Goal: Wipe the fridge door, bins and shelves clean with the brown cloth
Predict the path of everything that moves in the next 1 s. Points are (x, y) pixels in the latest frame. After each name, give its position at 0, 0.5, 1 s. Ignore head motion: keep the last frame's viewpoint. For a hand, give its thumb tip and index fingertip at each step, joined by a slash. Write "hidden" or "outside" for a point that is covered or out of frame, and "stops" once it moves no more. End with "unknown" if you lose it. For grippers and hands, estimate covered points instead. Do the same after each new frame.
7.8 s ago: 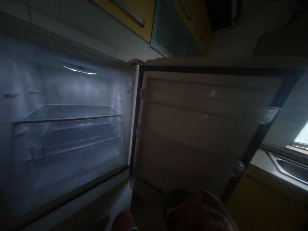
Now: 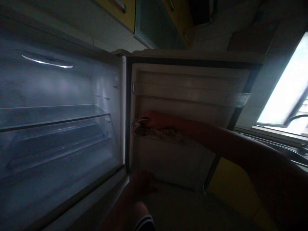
brown patterned cloth: (154, 129) (196, 131) (208, 131)
right hand: (143, 127)/(139, 125) (206, 131)/(194, 124) (223, 120)/(215, 118)

